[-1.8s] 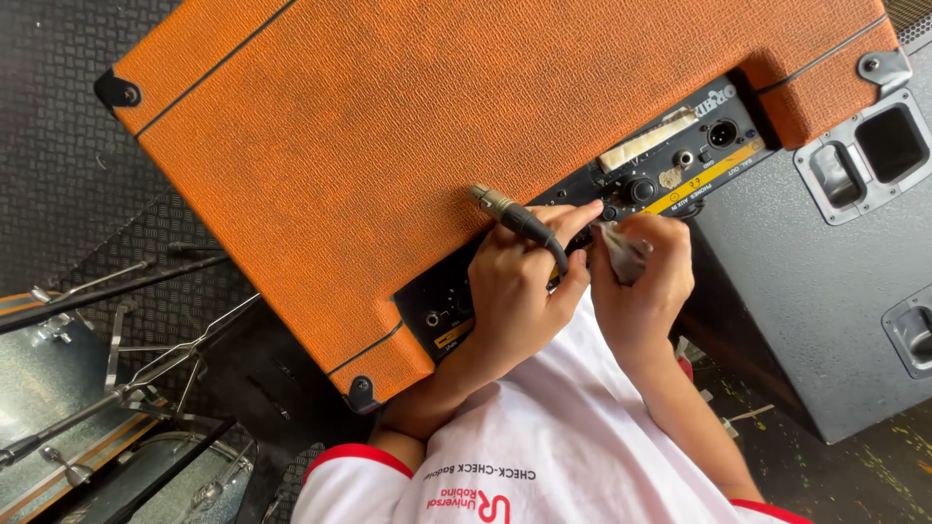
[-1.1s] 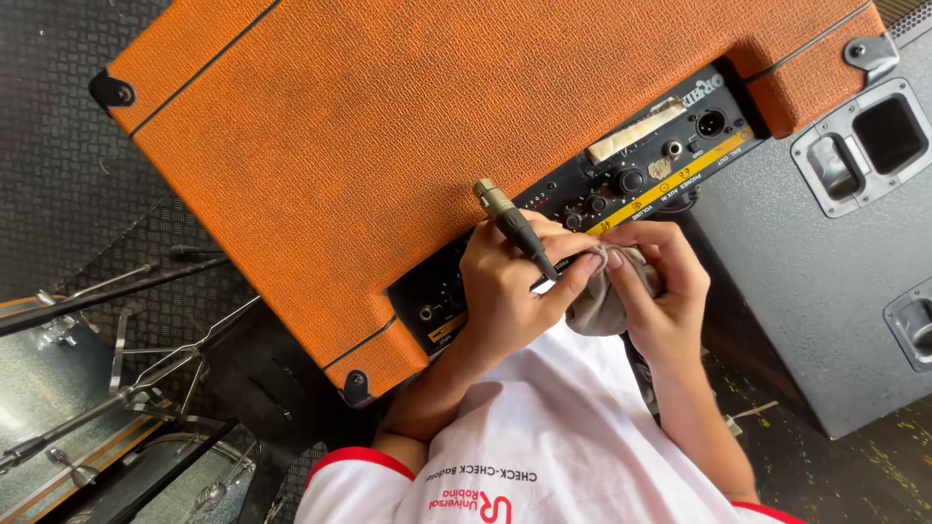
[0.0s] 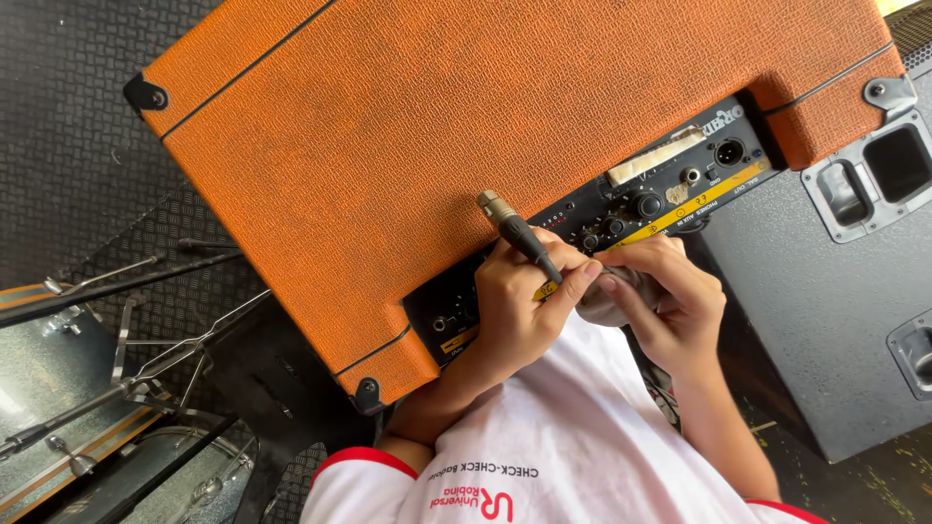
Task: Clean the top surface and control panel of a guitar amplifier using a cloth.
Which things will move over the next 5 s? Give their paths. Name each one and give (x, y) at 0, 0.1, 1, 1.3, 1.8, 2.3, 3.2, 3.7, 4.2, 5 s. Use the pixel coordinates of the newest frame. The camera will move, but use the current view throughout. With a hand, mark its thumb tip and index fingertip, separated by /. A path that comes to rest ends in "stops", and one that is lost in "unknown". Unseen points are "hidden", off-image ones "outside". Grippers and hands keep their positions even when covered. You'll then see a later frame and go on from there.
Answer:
grey cleaning cloth: (612, 293) (619, 287) (614, 293) (625, 278) (614, 271) (634, 289) (627, 267) (644, 254) (635, 249) (608, 265)
black cable with silver XLR plug: (518, 234) (516, 237) (521, 229) (517, 225) (516, 221) (517, 223) (522, 224) (542, 199) (545, 197) (553, 203)
left hand: (595, 264)/(585, 266) (599, 264)/(587, 257) (601, 259)/(594, 246) (590, 247)/(592, 223) (590, 244)/(591, 207) (574, 258)/(592, 215) (600, 254)/(593, 241) (617, 238)/(618, 197) (602, 235)/(616, 186) (592, 241)/(616, 189)
right hand: (602, 278)/(615, 257) (605, 275)/(614, 252) (618, 267)/(628, 252) (606, 250)/(616, 240) (600, 247)/(606, 233) (632, 273)/(652, 255) (634, 245)/(641, 232) (623, 240)/(639, 230) (618, 228)/(636, 224) (624, 252)/(622, 232)

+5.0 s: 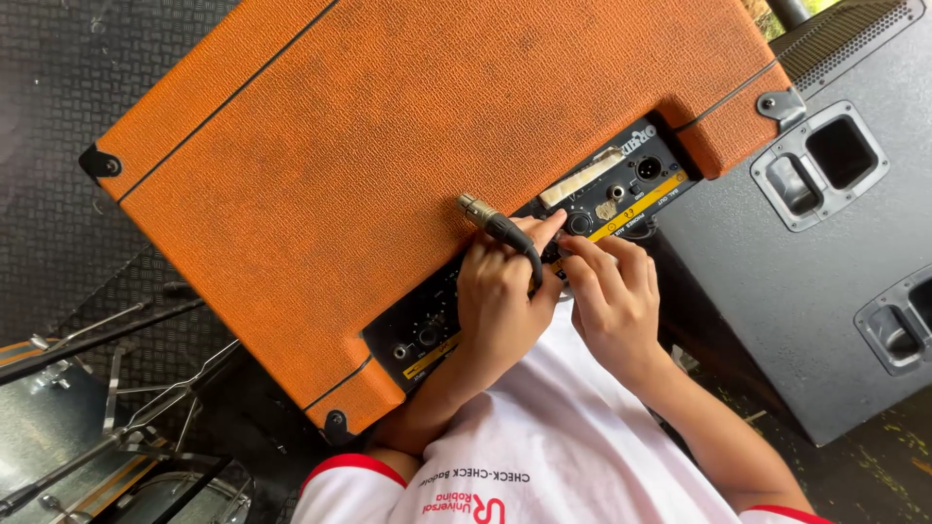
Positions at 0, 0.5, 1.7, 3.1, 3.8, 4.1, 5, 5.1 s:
grey cleaning cloth: (565, 282) (572, 283) (638, 338) (493, 455) (520, 426) (528, 408) (502, 347) (498, 357)
black cable with silver XLR plug: (504, 230) (509, 230) (541, 313) (429, 471) (445, 414) (438, 418) (395, 383) (399, 373)
left hand: (545, 262)/(559, 213) (551, 266)/(560, 208) (638, 347)/(619, 323) (508, 475)/(474, 435) (516, 428)/(508, 414) (526, 420)/(519, 408) (464, 356)/(444, 340) (466, 350)/(449, 332)
right hand: (579, 269)/(573, 251) (580, 262)/(579, 258) (659, 327)/(671, 311) (527, 454)/(513, 439) (539, 398)/(532, 394) (543, 395)/(542, 366) (517, 344)/(488, 325) (509, 341)/(486, 318)

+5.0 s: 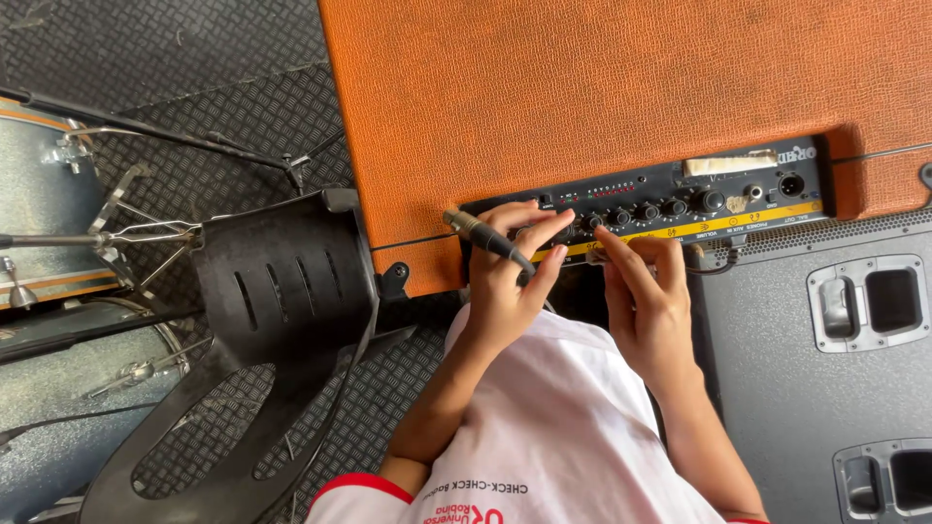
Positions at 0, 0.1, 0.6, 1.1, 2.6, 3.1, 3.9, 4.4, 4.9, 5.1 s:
grey cleaning cloth: (597, 259) (587, 267) (584, 261) (593, 256) (635, 262) (616, 252) (625, 289) (608, 278) (548, 292) (550, 294)
black cable with silver XLR plug: (489, 240) (494, 235) (508, 227) (506, 230) (541, 224) (528, 228) (501, 235) (491, 237) (469, 246) (470, 249)
left hand: (564, 247)/(567, 215) (566, 245)/(572, 213) (568, 239)/(583, 207) (568, 240)/(577, 209) (600, 237)/(620, 207) (583, 234)/(606, 202) (559, 238)/(577, 218) (539, 259)/(566, 217) (521, 267)/(545, 228) (523, 270)/(545, 232)
right hand: (608, 265)/(602, 229) (602, 260)/(603, 223) (582, 263)/(579, 237) (586, 250)/(600, 235) (614, 246)/(612, 227) (613, 241)/(623, 216) (641, 262)/(644, 247) (623, 240)/(625, 248) (560, 255)/(556, 252) (561, 251)/(552, 247)

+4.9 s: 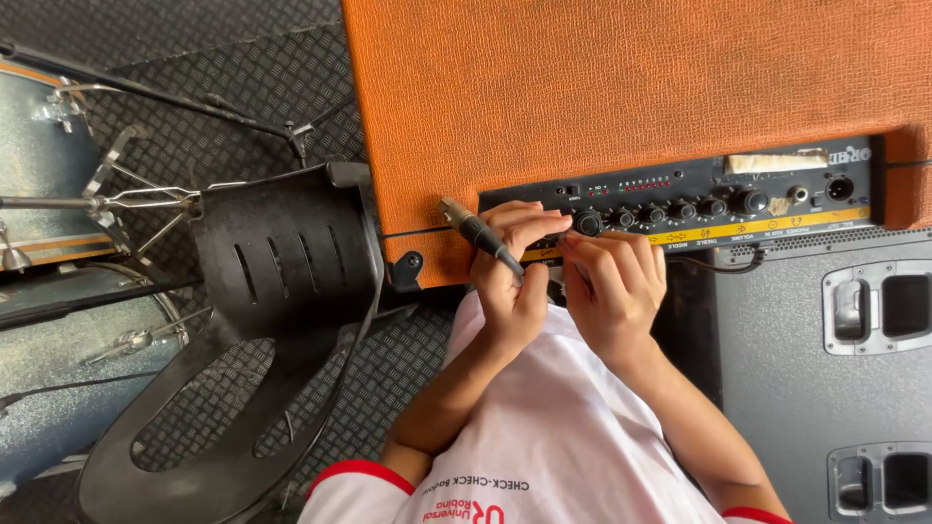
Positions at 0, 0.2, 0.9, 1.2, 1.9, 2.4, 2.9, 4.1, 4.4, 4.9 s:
grey cleaning cloth: (559, 285) (561, 287) (559, 269) (566, 258) (597, 289) (585, 269) (561, 278) (561, 276) (538, 277) (500, 279)
black cable with silver XLR plug: (481, 234) (482, 238) (477, 236) (477, 238) (406, 300) (381, 252) (401, 210) (395, 202) (406, 197) (411, 196)
left hand: (533, 258)/(562, 220) (534, 262)/(561, 223) (535, 245)/(555, 211) (535, 253)/(556, 223) (485, 286)/(492, 277) (455, 246)/(466, 243) (468, 227)/(479, 224) (462, 220)/(465, 216) (472, 221)/(477, 219) (478, 215)/(485, 217)
right hand: (573, 248)/(571, 245) (574, 244)/(567, 239) (572, 250)/(561, 225) (574, 274)/(570, 265) (608, 270)/(617, 249) (506, 272)/(487, 250) (476, 225)/(490, 211) (488, 221)/(489, 216) (479, 285)/(481, 272) (506, 244)/(504, 237)

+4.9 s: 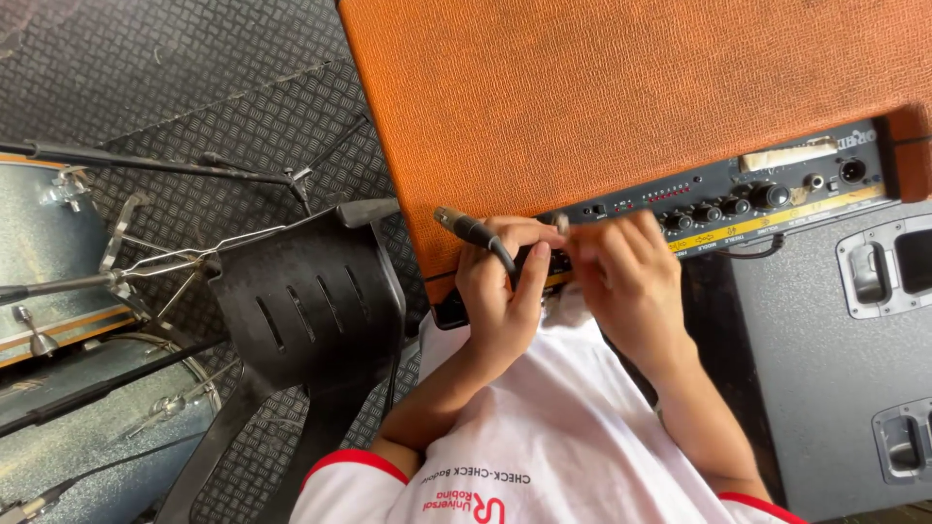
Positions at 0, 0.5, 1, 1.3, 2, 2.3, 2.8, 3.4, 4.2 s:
grey cleaning cloth: (571, 298) (575, 296) (651, 321) (692, 328) (822, 241) (771, 277) (676, 276) (764, 238) (796, 256)
black cable with silver XLR plug: (475, 233) (471, 235) (601, 284) (685, 290) (783, 226) (776, 208) (683, 160) (760, 227) (776, 247)
left hand: (546, 241)/(552, 241) (542, 246)/(545, 251) (630, 333)/(600, 354) (688, 330)/(657, 348) (765, 217)/(792, 202) (756, 182)/(781, 182) (670, 125)/(709, 117) (786, 189)/(728, 219) (772, 197)/(717, 247)
right hand: (569, 262)/(571, 257) (557, 287)/(569, 275) (685, 284)/(675, 268) (711, 284)/(661, 277) (748, 283)/(775, 273) (783, 261)/(816, 258) (706, 248)/(703, 231) (784, 227)/(797, 199) (871, 224)/(840, 210)

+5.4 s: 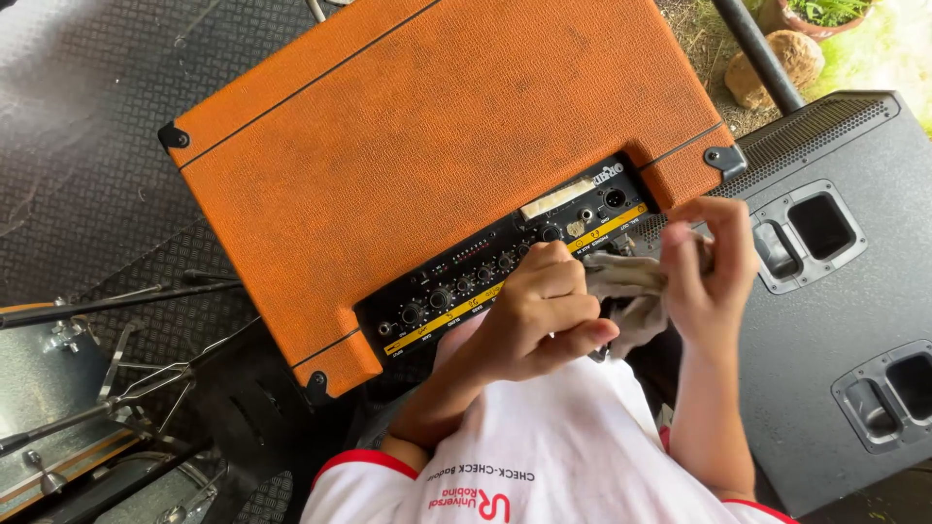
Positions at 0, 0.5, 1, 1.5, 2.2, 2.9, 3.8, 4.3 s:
grey cleaning cloth: (635, 291) (636, 279) (652, 266) (640, 234) (672, 206) (681, 204) (677, 222) (722, 226)
black cable with silver XLR plug: (601, 332) (648, 265) (655, 229) (642, 196) (639, 184) (650, 182) (642, 189) (640, 183)
left hand: (615, 336)/(576, 328) (665, 290)/(649, 251) (631, 240)/(631, 206) (598, 202)/(627, 174) (665, 188)/(641, 159) (682, 184)/(655, 170) (669, 185)/(651, 180) (605, 205)/(592, 198)
right hand: (691, 222)/(667, 223) (623, 245)/(635, 227) (641, 235)/(661, 213) (630, 205)/(650, 179) (630, 196)/(646, 172) (634, 196)/(655, 168) (652, 211)/(656, 178) (745, 170)/(756, 160)

